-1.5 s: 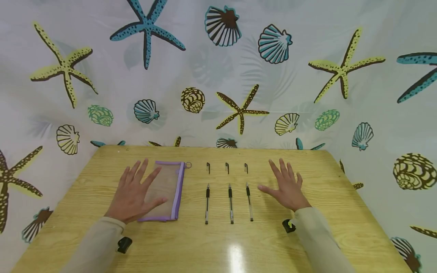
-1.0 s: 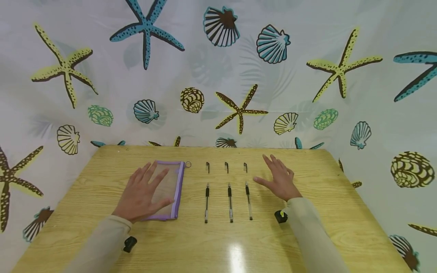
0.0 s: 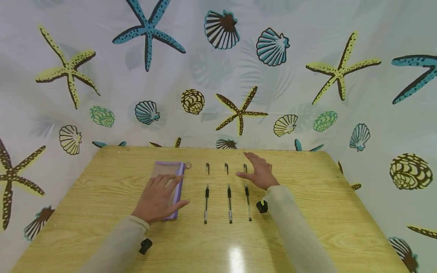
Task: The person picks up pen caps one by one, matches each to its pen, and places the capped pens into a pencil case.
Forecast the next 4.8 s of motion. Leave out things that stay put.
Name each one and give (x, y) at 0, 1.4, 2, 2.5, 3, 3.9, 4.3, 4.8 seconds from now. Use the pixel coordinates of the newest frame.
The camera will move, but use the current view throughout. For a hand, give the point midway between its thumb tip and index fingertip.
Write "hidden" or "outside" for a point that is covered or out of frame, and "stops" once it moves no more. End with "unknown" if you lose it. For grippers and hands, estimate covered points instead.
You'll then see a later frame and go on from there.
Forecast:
left hand: (189, 186) (203, 193) (209, 196) (211, 198) (211, 199) (211, 199) (210, 201) (207, 204)
right hand: (241, 161) (222, 158) (215, 160) (212, 161) (210, 163) (209, 163) stops

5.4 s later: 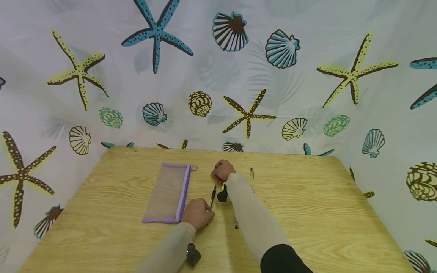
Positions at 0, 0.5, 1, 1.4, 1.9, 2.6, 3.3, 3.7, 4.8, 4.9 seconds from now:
clear pen with black grip: (212, 204) (210, 202) (209, 200) (208, 198) (207, 197) (207, 195) (210, 194) stops
left hand: (212, 209) (211, 206) (210, 204) (209, 202) (209, 200) (209, 198) (212, 197) stops
right hand: (215, 169) (214, 172) (215, 169) (215, 167) (215, 162) (214, 160) (214, 163) (213, 164) stops

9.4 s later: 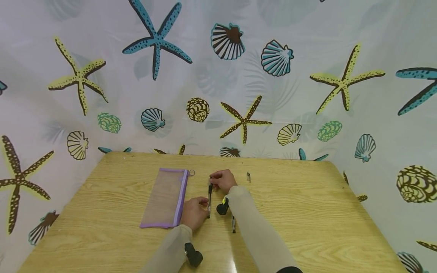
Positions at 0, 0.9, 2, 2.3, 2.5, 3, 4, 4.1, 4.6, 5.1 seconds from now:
left hand: (211, 203) (211, 202) (214, 197) (216, 195) (218, 195) (224, 196) (231, 201) (232, 201) (234, 204) (233, 206)
right hand: (211, 177) (212, 177) (213, 173) (216, 170) (219, 168) (227, 167) (231, 169) stops

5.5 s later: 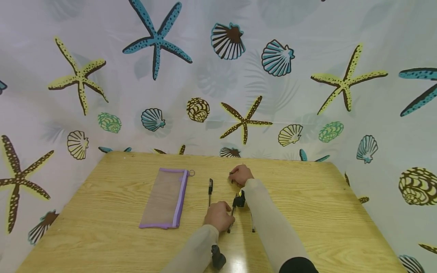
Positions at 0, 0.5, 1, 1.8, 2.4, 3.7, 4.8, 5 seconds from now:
clear pen with black grip: (233, 212) (232, 212) (231, 211) (229, 208) (227, 205) (226, 198) stops
left hand: (233, 211) (234, 216) (233, 212) (231, 208) (230, 205) (228, 199) stops

